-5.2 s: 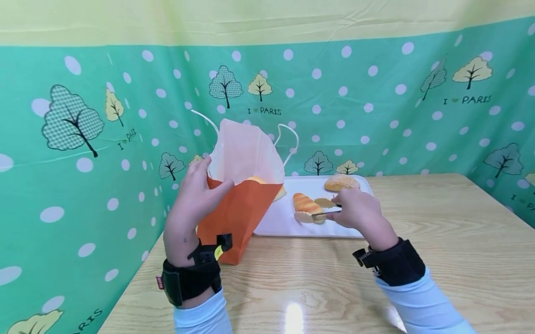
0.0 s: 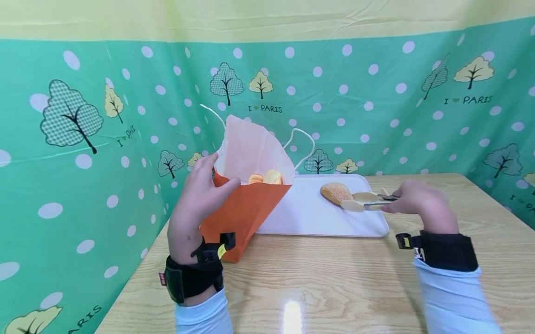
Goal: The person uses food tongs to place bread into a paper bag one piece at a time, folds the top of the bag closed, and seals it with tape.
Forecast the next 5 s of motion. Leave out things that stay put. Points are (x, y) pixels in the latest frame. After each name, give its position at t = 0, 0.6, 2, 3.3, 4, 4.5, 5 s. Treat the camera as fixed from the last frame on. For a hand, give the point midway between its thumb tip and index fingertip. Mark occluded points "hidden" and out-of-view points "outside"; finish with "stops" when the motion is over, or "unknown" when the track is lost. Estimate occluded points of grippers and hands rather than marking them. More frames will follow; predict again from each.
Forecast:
orange paper bag: (247, 191) (249, 191) (246, 191) (230, 191) (223, 190) (231, 189) (231, 190)
food tongs with cream tips: (375, 201) (367, 200) (324, 150) (304, 163) (342, 155) (287, 196) (292, 195)
oval sesame bread roll: (337, 194) (337, 195) (276, 117) (231, 171) stops
left hand: (222, 165) (224, 164) (221, 164) (196, 164) (184, 165) (196, 162) (196, 164)
right hand: (389, 207) (381, 203) (338, 160) (318, 169) (345, 167) (294, 202) (304, 203)

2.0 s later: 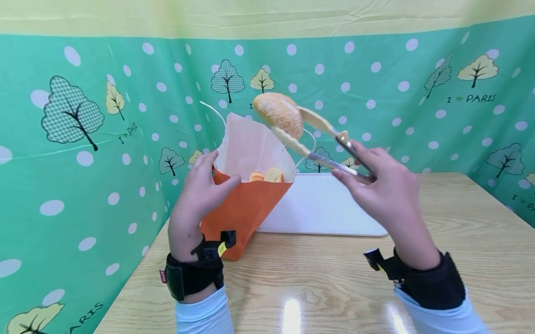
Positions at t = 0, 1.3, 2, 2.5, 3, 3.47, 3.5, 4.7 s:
orange paper bag: (247, 189) (231, 189) (224, 188) (232, 187) (232, 188) stops
food tongs with cream tips: (326, 148) (306, 161) (344, 153) (289, 195) (294, 194) (323, 198) (321, 198) (322, 203)
oval sesame bread roll: (278, 115) (233, 169) stops
triangular toasted bread: hidden (274, 186) (274, 186) (274, 186) (279, 184) (281, 185) (281, 185) (297, 192)
left hand: (223, 162) (198, 161) (186, 162) (197, 160) (198, 162) stops
right hand: (341, 159) (320, 168) (347, 166) (295, 200) (305, 201) (330, 207) (328, 207) (330, 217)

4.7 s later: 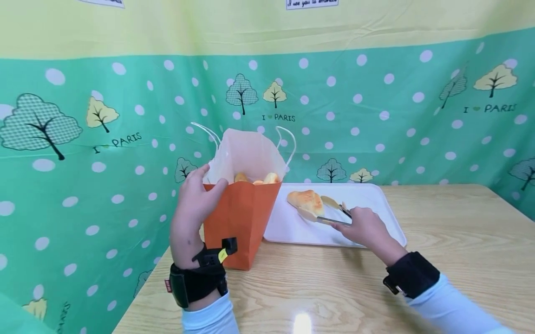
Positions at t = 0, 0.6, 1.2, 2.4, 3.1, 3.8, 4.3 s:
orange paper bag: (242, 198) (244, 198) (245, 198) (251, 199) (243, 201) (228, 203) (239, 204)
food tongs with cream tips: (333, 214) (337, 209) (362, 147) (288, 169) (292, 150) (384, 179) (439, 221)
triangular toasted bread: (306, 202) (306, 198) (320, 125) (255, 166) (245, 177) stops
left hand: (209, 171) (213, 171) (219, 173) (228, 173) (212, 170) (182, 171) (232, 160)
right hand: (341, 229) (347, 222) (371, 155) (303, 183) (304, 161) (395, 195) (453, 236)

